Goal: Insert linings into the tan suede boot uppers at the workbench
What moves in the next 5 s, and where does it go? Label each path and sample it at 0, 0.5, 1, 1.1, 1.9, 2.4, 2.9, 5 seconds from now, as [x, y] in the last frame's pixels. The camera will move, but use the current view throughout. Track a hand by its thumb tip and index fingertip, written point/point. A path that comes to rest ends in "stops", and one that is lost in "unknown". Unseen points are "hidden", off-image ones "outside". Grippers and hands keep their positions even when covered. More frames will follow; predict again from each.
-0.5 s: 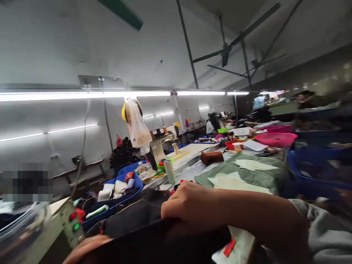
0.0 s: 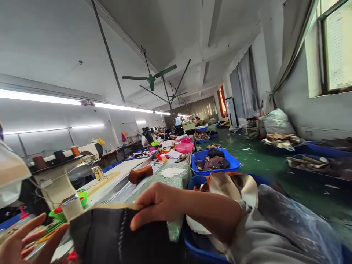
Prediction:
black boot lining: [118, 236] [130, 242] [125, 257] [128, 262] outside outside outside hidden
right hand: [127, 243]/[144, 229] [161, 224]/[139, 202] [123, 210]/[134, 205] [116, 209]/[126, 203] [95, 216]/[94, 217] [64, 259]/[63, 246] outside unknown

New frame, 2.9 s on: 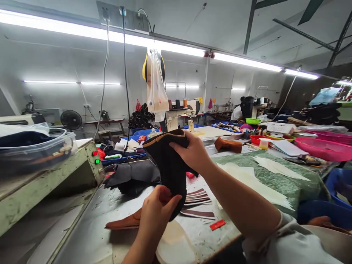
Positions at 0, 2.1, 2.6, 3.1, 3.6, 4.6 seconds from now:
tan suede boot upper: [137, 222] hidden [125, 260] outside outside outside
black boot lining: [172, 169] hidden [142, 261] outside [118, 256] [116, 230]
right hand: [171, 144]/[171, 140] [151, 252]/[139, 229] outside outside [138, 258]/[147, 254] [136, 235]/[141, 239]

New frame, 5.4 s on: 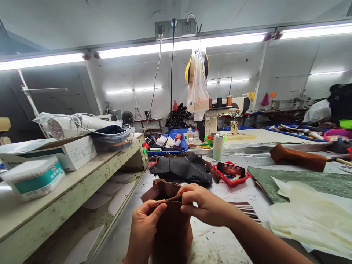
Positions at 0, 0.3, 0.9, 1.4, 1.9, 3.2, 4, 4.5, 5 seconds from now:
tan suede boot upper: [172, 229] [172, 229] [174, 236] [178, 247] [177, 250] [189, 256] [190, 258] [197, 255] [190, 246]
black boot lining: [165, 197] [164, 196] [167, 203] [168, 206] [166, 204] [174, 216] [177, 209] hidden hidden
left hand: [167, 204]/[165, 204] [162, 204]/[164, 206] [162, 218]/[164, 224] [165, 227]/[164, 236] [162, 227]/[171, 233] [158, 240]/[157, 247] [162, 224]/[164, 230] [172, 212]/[178, 214] [166, 210]/[178, 221]
right hand: [181, 210]/[186, 214] [180, 206]/[186, 212] [180, 211]/[189, 216] [178, 230]/[186, 225] [174, 225]/[183, 225] [181, 229]/[190, 225] [185, 223]/[192, 222] [180, 206]/[184, 210] [186, 210]/[191, 210]

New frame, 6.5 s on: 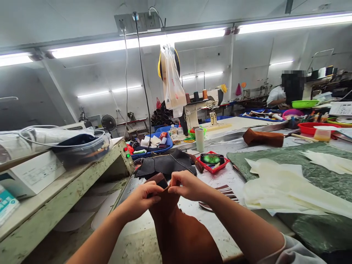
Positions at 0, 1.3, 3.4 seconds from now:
tan suede boot upper: [177, 229] [181, 229] [160, 226]
left hand: [159, 198]/[166, 198] [162, 195]/[166, 200] [134, 217]/[135, 217]
right hand: [169, 191]/[173, 191] [168, 193]/[167, 195] [170, 244]/[171, 223]

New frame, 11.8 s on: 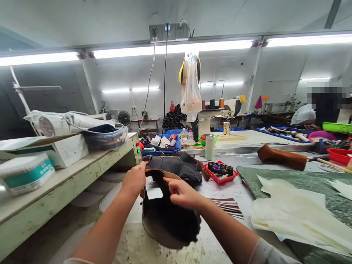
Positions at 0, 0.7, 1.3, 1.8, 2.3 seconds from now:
tan suede boot upper: [168, 187] [159, 192] [154, 193] [158, 187] [158, 193]
black boot lining: [169, 219] [183, 199] [179, 203] [156, 220] [164, 220]
left hand: [141, 172]/[145, 171] [157, 168]/[155, 166] [155, 173]/[155, 172] [150, 190]/[149, 190] [154, 231]/[154, 230]

